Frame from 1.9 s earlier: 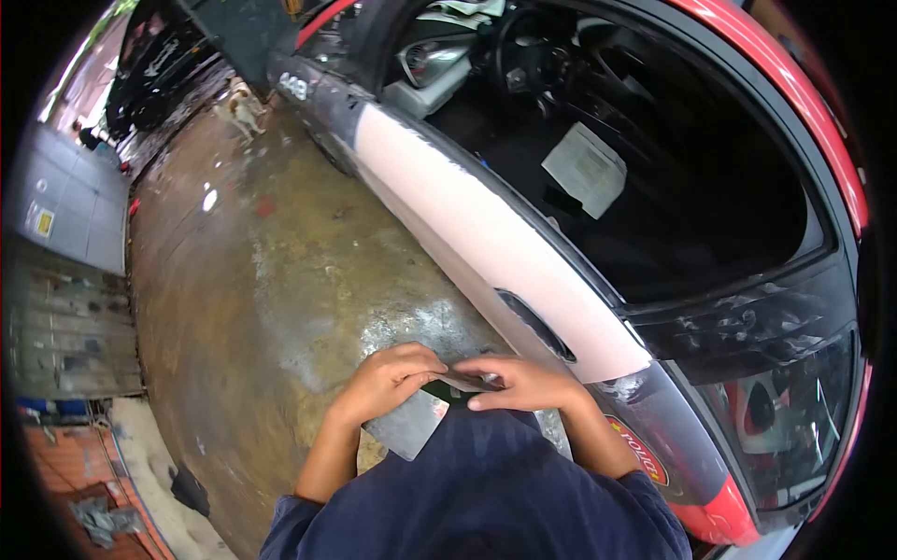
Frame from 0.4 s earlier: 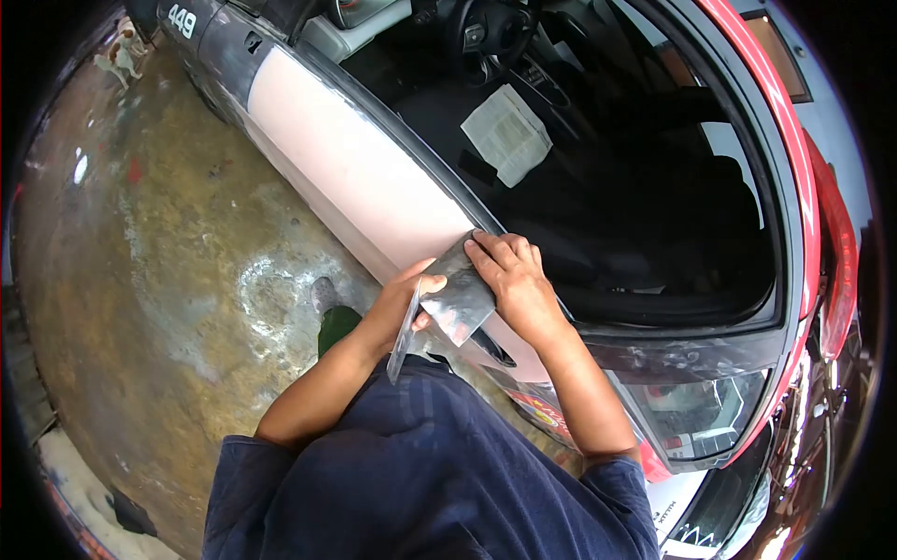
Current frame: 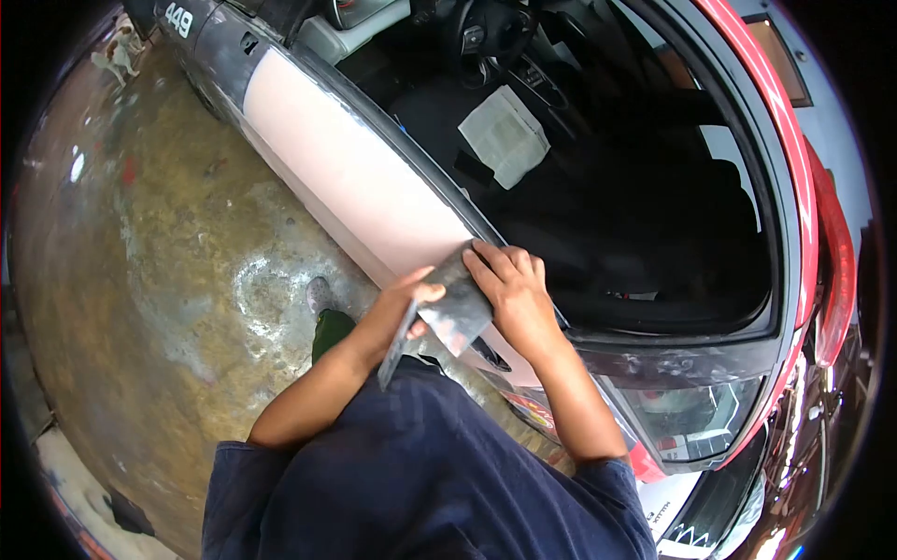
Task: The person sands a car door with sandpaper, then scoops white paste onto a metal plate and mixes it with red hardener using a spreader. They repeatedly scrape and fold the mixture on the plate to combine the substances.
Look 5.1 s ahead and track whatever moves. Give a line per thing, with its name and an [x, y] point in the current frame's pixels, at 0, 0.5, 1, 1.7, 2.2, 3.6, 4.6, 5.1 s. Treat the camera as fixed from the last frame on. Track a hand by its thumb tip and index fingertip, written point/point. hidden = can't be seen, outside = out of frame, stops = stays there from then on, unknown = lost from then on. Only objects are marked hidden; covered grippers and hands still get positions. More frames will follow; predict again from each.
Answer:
dark rectangular metal plate: [457, 301] [468, 323] [463, 327] [472, 295] [471, 296] [434, 269] [334, 258] [308, 327]
wide shiny metal spreader: [398, 343] [366, 353] [379, 323] [394, 310] [392, 306] [353, 274] [243, 197] [198, 338]
left hand: [441, 288]/[451, 280] [423, 281]/[436, 272] [456, 299]/[444, 310] [459, 269]/[478, 249] [454, 264]/[472, 246] [422, 228]/[443, 209] [280, 201]/[290, 172] [221, 290]/[224, 289]
right hand: [491, 286]/[472, 253] [498, 325]/[492, 288] [493, 306]/[477, 300] [490, 272]/[483, 265] [486, 270]/[476, 264] [455, 237]/[447, 235] [346, 229]/[346, 224] [312, 334]/[315, 321]

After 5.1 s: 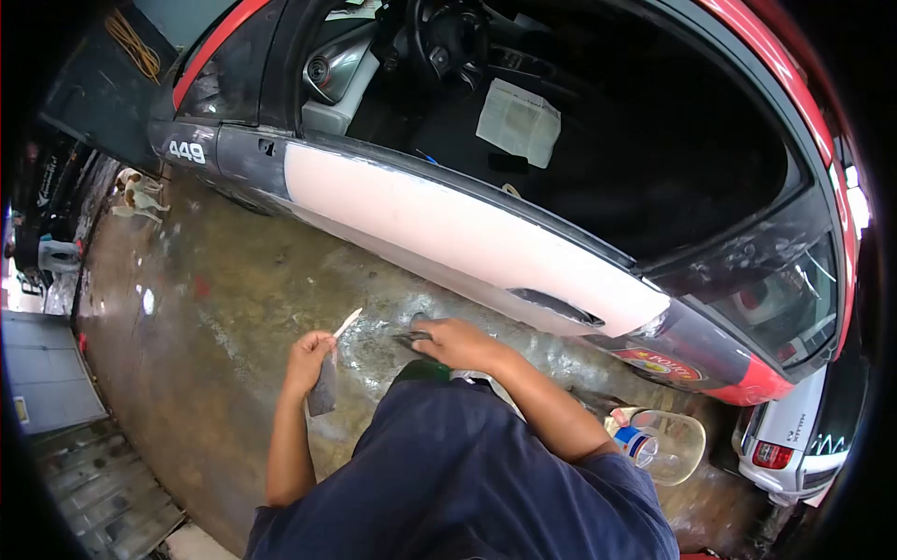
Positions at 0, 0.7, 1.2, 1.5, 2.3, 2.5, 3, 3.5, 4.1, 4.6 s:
dark rectangular metal plate: [412, 340] [532, 451] [480, 272] [489, 246] [470, 234] [462, 230] [378, 274] [443, 363] [462, 515] [456, 542]
wide shiny metal spreader: [322, 385] [355, 360] [385, 337] [406, 302] [411, 295] [409, 295] [320, 304] [368, 390] [421, 467] [403, 412]
left hand: [331, 340]/[333, 340] [385, 412]/[388, 419] [415, 285]/[406, 239] [436, 252]/[433, 199] [437, 247]/[439, 196] [435, 246]/[437, 195] [348, 262]/[340, 261] [323, 364]/[320, 369] [458, 478]/[464, 465] [439, 401]/[438, 395]
right hand: [417, 344]/[417, 334] [526, 456]/[527, 449] [493, 263]/[499, 247] [501, 234]/[506, 225] [483, 225]/[490, 218] [471, 220]/[479, 212] [380, 267]/[384, 253] [447, 362]/[451, 358] [477, 513]/[477, 514] [478, 539]/[477, 540]

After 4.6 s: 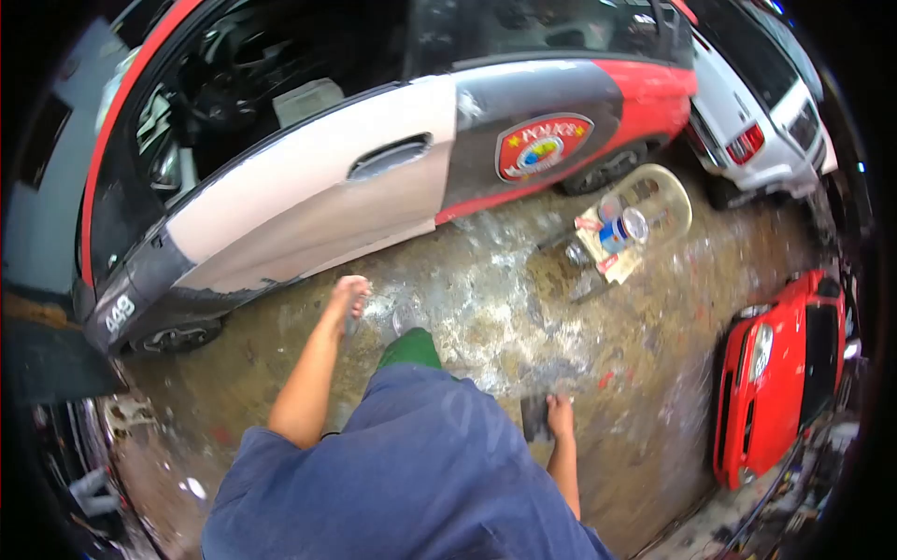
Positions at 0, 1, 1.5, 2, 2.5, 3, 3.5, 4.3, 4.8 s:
dark rectangular metal plate: [535, 417] hidden hidden hidden hidden hidden hidden hidden [497, 386]
wide shiny metal spreader: [350, 316] [247, 251] [264, 242] [249, 254] [327, 237] [309, 186] [298, 187] [297, 202] [295, 205]
left hand: [364, 283]/[363, 282] [237, 240]/[224, 250] [245, 236]/[226, 248] [251, 202]/[255, 185] [339, 191]/[346, 178] [305, 146]/[300, 134] [292, 151]/[293, 131] [311, 168]/[300, 132] [306, 166]/[295, 148]
right hand: [549, 396]/[552, 399] [513, 348]/[518, 353] [507, 358]/[513, 363] [502, 361]/[508, 365] [496, 376]/[502, 379] [490, 385]/[493, 389] [497, 379]/[500, 383] [492, 376]/[495, 380] [501, 376]/[504, 379]

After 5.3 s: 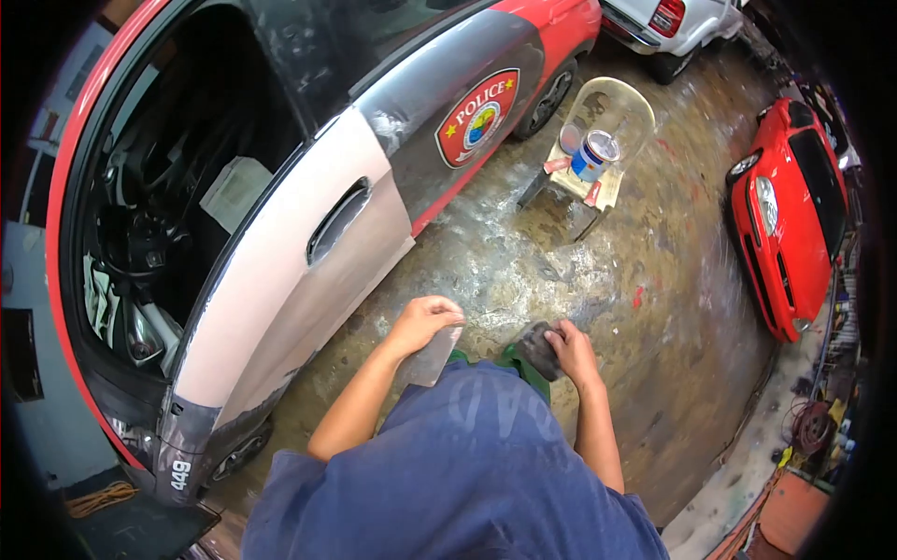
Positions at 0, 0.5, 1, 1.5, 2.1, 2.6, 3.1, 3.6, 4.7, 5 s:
dark rectangular metal plate: [538, 350] [664, 349] [681, 233] [728, 184] [725, 197] [739, 196] [711, 173] [671, 196] [679, 181] [685, 186]
wide shiny metal spreader: [430, 356] [619, 369] [655, 278] [741, 236] [790, 220] [747, 179] [701, 141] [648, 195] [664, 188] [671, 194]
long thin metal mixing stick: hidden hidden hidden [602, 145] [602, 145] [602, 145] [602, 145] [602, 145] [623, 131] [614, 143]
left hand: [458, 316]/[459, 316] [672, 350]/[630, 351] [676, 230]/[674, 254] [731, 187]/[728, 196] [725, 203]/[722, 204] [737, 188]/[732, 186] [707, 165]/[700, 166] [666, 196]/[660, 197] [679, 183]/[671, 190] [685, 188]/[677, 196]
right hand: [552, 332]/[555, 330] [674, 329]/[669, 332] [715, 324]/[710, 328] [743, 248]/[738, 242] [794, 239]/[793, 226] [754, 185]/[750, 185] [718, 139]/[704, 144] [638, 131]/[629, 122] [633, 119]/[631, 122] [623, 133]/[621, 136]

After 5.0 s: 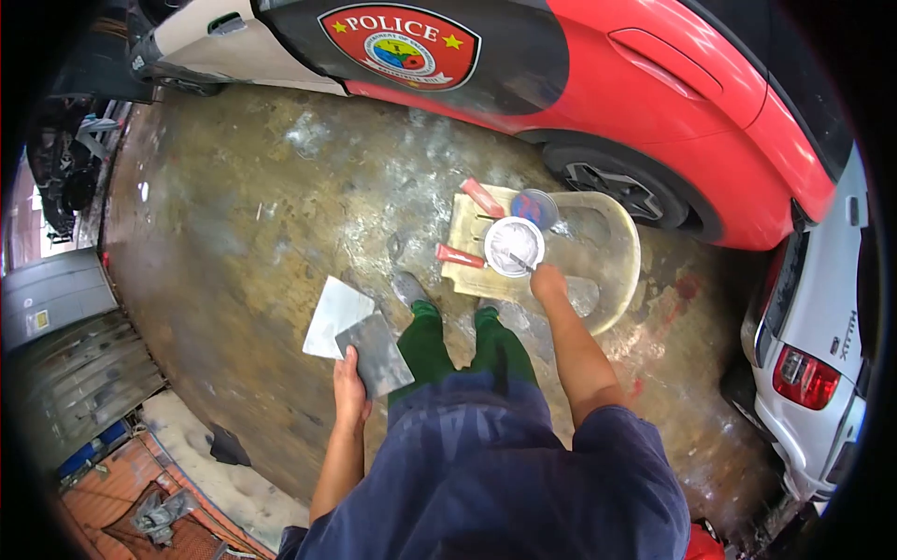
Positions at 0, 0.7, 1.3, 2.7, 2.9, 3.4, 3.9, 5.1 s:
dark rectangular metal plate: [376, 356] [404, 317] [490, 242] [476, 286] [474, 297] [452, 283] [372, 332] [435, 275]
wide shiny metal spreader: [336, 316] [372, 278] hidden [443, 214] [446, 223] [418, 228] [329, 285] [401, 230]
long thin metal mixing stick: [521, 263] [532, 283] [579, 285] [537, 316] [539, 318] [560, 307] [526, 253] [557, 286]
left hand: [348, 345]/[359, 340] [386, 305]/[393, 302] [476, 225]/[480, 233] [444, 258]/[475, 248] [446, 267]/[472, 257] [426, 266]/[436, 255] [341, 321]/[349, 305] [406, 260]/[417, 257]
right hand: [538, 273]/[539, 274] [544, 296]/[542, 303] [626, 330]/[622, 338] [632, 382]/[606, 354] [639, 383]/[614, 351] [626, 350]/[626, 334] [544, 266]/[543, 263] [596, 316]/[597, 306]

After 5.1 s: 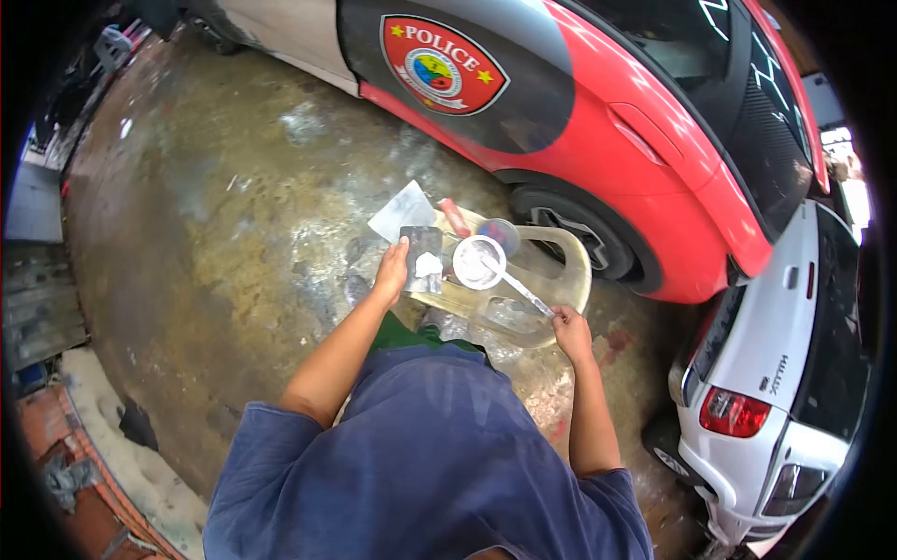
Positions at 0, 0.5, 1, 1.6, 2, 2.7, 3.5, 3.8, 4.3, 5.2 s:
dark rectangular metal plate: [422, 259] [503, 255] [513, 252] [486, 268] [473, 265] [374, 277] [418, 261] [471, 258] [513, 257] [476, 275]
wide shiny metal spreader: [402, 213] [504, 200] [500, 183] [492, 198] [466, 203] [350, 218] [409, 210] [468, 209] [507, 181] [482, 203]
long thin metal mixing stick: [523, 290] [568, 294] [573, 282] [556, 281] [563, 296] [481, 268] [518, 297] [556, 296] [586, 293] [562, 284]
left hand: [403, 238]/[406, 243] [491, 225]/[500, 229] [490, 218]/[509, 219] [474, 227]/[494, 233] [456, 235]/[463, 234] [346, 253]/[356, 245] [402, 237]/[408, 240] [460, 233]/[457, 238] [489, 218]/[507, 219] [462, 231]/[478, 239]
right hand: [556, 316]/[555, 309] [620, 337]/[621, 330] [623, 330]/[623, 315] [632, 337]/[622, 312] [622, 345]/[618, 332] [493, 281]/[489, 281] [541, 317]/[536, 313] [603, 338]/[596, 331] [633, 339]/[628, 330] [636, 342]/[628, 318]

